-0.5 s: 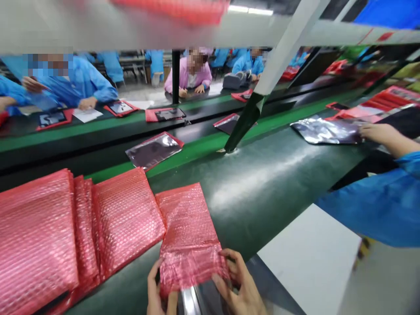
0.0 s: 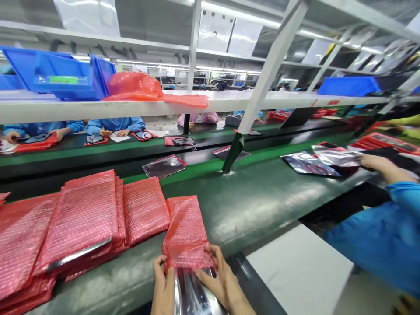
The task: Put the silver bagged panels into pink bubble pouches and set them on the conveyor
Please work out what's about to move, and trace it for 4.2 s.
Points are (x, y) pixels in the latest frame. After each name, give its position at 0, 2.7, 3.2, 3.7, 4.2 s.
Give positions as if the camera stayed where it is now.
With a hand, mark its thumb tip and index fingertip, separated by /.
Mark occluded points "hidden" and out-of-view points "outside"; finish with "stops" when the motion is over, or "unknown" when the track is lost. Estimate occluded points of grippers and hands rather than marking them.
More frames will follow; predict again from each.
pink bubble pouch: (186, 233) hidden (195, 283) (175, 194) (149, 208)

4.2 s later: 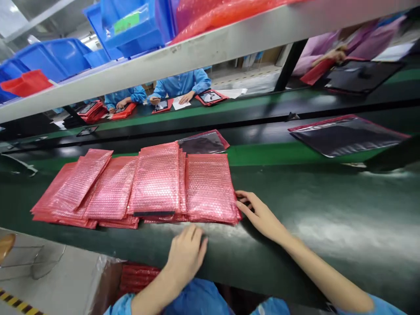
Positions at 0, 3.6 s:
left hand: (201, 235)/(203, 235) (275, 256)/(270, 251)

